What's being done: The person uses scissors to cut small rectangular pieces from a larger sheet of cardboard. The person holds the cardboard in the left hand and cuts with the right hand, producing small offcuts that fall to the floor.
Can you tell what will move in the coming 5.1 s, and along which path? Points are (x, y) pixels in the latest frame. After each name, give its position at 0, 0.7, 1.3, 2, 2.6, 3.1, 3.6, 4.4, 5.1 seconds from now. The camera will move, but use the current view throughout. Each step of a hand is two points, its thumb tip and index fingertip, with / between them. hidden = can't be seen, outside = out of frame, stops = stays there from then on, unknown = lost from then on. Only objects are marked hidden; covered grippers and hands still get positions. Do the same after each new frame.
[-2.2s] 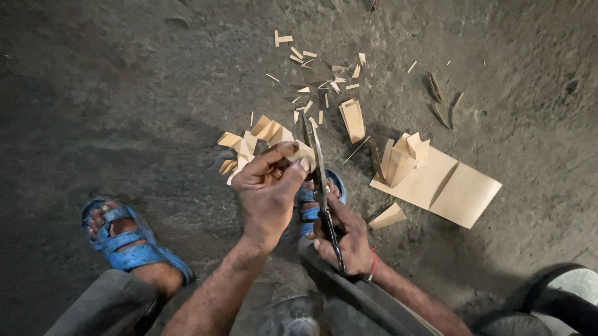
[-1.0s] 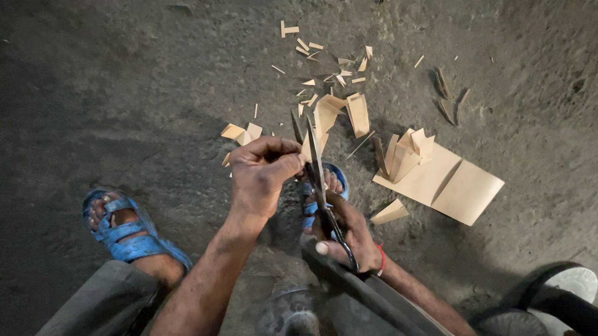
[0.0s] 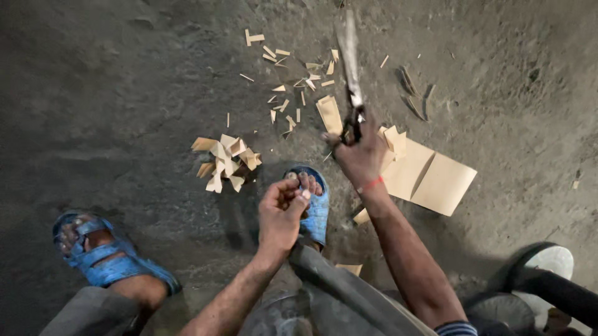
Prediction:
large metal scissors with black handles: (354, 89) (333, 142) (346, 142) (352, 137) (335, 140) (332, 148) (342, 149) (310, 203) (308, 190)
folded tan cardboard strip: (330, 115) (307, 164) (311, 195) (309, 190) (305, 190) (280, 167) (294, 173) (265, 138) (276, 140)
left hand: (307, 194)/(300, 183) (310, 197)/(312, 166) (306, 214)/(316, 191) (304, 210)/(313, 188) (314, 197)/(325, 200) (298, 173)/(310, 175) (312, 195)/(312, 179) (277, 151)/(275, 149) (286, 154)/(286, 149)
right hand: (328, 137)/(364, 109) (305, 181)/(333, 145) (318, 187)/(348, 146) (317, 182)/(359, 144) (314, 180)/(345, 142) (308, 198)/(319, 165) (320, 196)/(326, 164) (316, 258)/(310, 199) (300, 242)/(306, 191)

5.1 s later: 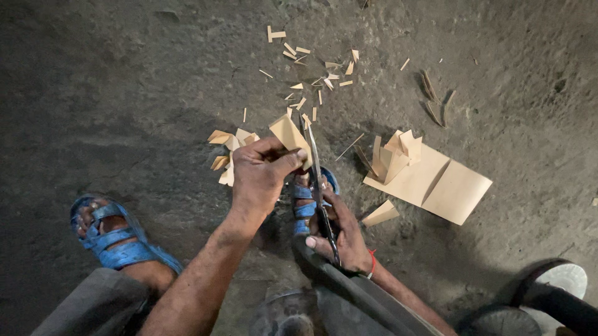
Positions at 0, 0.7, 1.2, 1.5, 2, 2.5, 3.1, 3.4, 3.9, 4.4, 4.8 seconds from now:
large metal scissors with black handles: (319, 191) (317, 190) (349, 150) (317, 164) (320, 202) (317, 199) (316, 198) (316, 191) (358, 149) (365, 139) (365, 145)
folded tan cardboard strip: (292, 139) (292, 145) (299, 177) (311, 207) (278, 141) (288, 143) (288, 146) (293, 149) (311, 186) (325, 213) (324, 203)
left hand: (300, 154)/(300, 149) (303, 158)/(304, 153) (315, 192)/(317, 184) (318, 219)/(326, 200) (289, 148)/(281, 150) (298, 152)/(287, 162) (296, 154)/(293, 151) (302, 158)/(301, 155) (314, 199)/(315, 190) (307, 235)/(318, 224) (314, 215)/(316, 206)
right hand: (307, 243)/(317, 192) (309, 235)/(317, 189) (322, 198)/(338, 161) (338, 214)/(310, 189) (321, 260)/(319, 200) (307, 251)/(312, 199) (310, 246)/(313, 199) (305, 241)/(311, 195) (328, 203)/(345, 160) (336, 194)/(352, 155) (334, 200)/(349, 164)

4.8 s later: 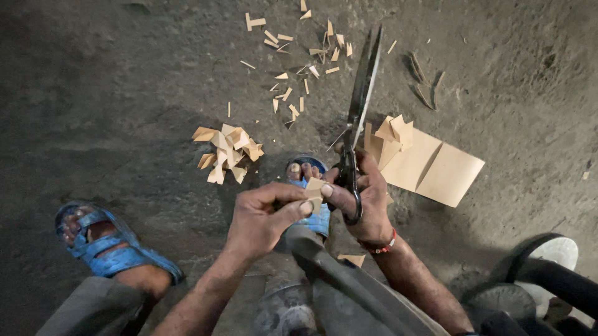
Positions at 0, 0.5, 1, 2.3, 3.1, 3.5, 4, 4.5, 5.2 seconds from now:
large metal scissors with black handles: (353, 131) (341, 133) (351, 133) (311, 192) (332, 169) (349, 134) (340, 151) (331, 156) (352, 150)
folded tan cardboard strip: (315, 193) (315, 191) (308, 193) (281, 156) (289, 162) (305, 192) (308, 192) (310, 197) (310, 181)
left hand: (306, 206)/(307, 197) (305, 201)/(306, 190) (308, 202)/(298, 200) (280, 155)/(290, 159) (288, 165)/(298, 161) (289, 195)/(307, 182) (288, 188)/(299, 182) (294, 191)/(305, 184) (308, 207)/(306, 195)
right hand: (324, 189)/(339, 152) (321, 194)/(336, 149) (319, 192)/(339, 149) (315, 250)/(312, 195) (315, 219)/(320, 181) (321, 188)/(339, 143) (329, 196)/(326, 168) (324, 202)/(315, 173) (323, 200)/(341, 164)

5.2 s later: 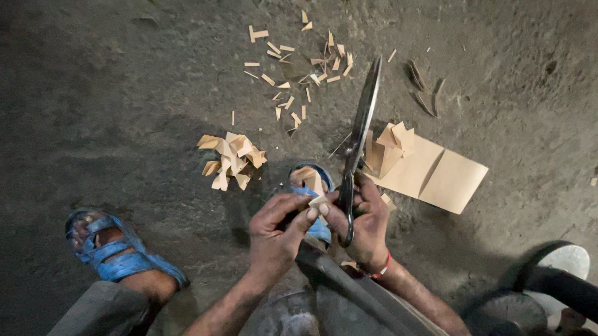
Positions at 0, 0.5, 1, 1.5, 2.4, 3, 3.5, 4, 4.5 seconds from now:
large metal scissors with black handles: (354, 157) (334, 161) (338, 171) (308, 194) (313, 190) (307, 197) (307, 198) (347, 144) (349, 182)
folded tan cardboard strip: (312, 188) (301, 195) (287, 172) (265, 139) (275, 138) (302, 136) (304, 138) (318, 169) (282, 192)
left hand: (310, 214)/(308, 201) (310, 223)/(315, 218) (293, 185)/(294, 172) (283, 157)/(280, 142) (294, 164)/(276, 153) (282, 164)/(282, 155) (288, 160)/(288, 153) (304, 193)/(301, 176) (279, 214)/(274, 202)
right hand: (325, 207)/(344, 171) (323, 206)/(325, 178) (317, 221)/(333, 173) (302, 251)/(309, 191) (307, 249)/(310, 189) (305, 254)/(304, 197) (306, 252)/(302, 203) (315, 197)/(323, 167) (332, 217)/(347, 185)

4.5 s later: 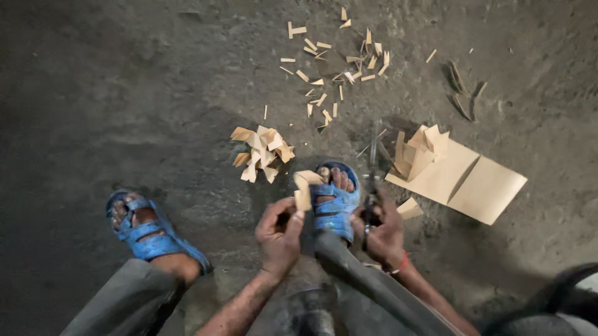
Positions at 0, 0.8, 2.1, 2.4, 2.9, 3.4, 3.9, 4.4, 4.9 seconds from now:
large metal scissors with black handles: (372, 182) (440, 147) (381, 154) (383, 155) (369, 161) (400, 145) (409, 150) (375, 150) (363, 160)
folded tan cardboard strip: (305, 188) (283, 177) stops
folded tan cardboard strip: (399, 155) (399, 155) (350, 183) (354, 180) (344, 181) (343, 192) (342, 195) (336, 190) (319, 172)
left hand: (300, 209)/(296, 197) (387, 198)/(386, 175) (341, 192)/(340, 167) (343, 193)/(345, 168) (332, 191)/(333, 165) (333, 205)/(340, 182) (339, 211)/(333, 181) (345, 199)/(353, 189) (335, 179)/(341, 179)
right hand: (353, 216)/(369, 185) (408, 175)/(443, 161) (357, 199)/(370, 167) (354, 196)/(366, 169) (343, 199)/(364, 172) (360, 190)/(388, 158) (363, 187)/(404, 161) (351, 189)/(385, 153) (341, 205)/(357, 171)

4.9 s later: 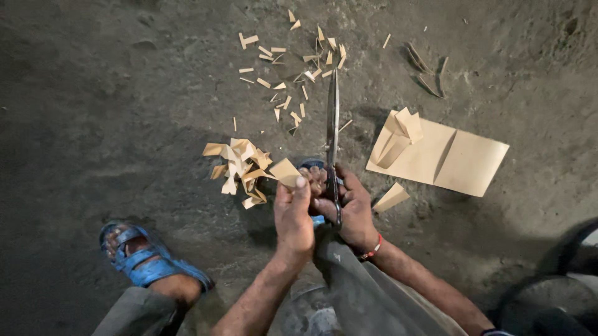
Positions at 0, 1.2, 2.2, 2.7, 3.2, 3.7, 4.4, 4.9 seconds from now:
large metal scissors with black handles: (332, 154) (334, 167) (327, 166) (327, 162) (334, 156) (336, 160) (314, 189) (317, 189)
folded tan cardboard strip: (287, 174) (298, 199) (291, 197) (291, 199) (295, 189) (292, 173) (274, 137) (278, 138)
left hand: (301, 178)/(309, 178) (314, 220)/(320, 194) (304, 217)/(307, 192) (304, 218)/(308, 192) (297, 206)/(298, 193) (298, 184)/(296, 182) (284, 149)/(284, 143) (291, 150)/(290, 145)
right hand: (316, 202)/(329, 166) (319, 216)/(321, 182) (313, 220)/(316, 173) (315, 219)/(315, 175) (315, 209)/(325, 169) (320, 212)/(335, 172) (312, 246)/(316, 190) (316, 239)/(322, 189)

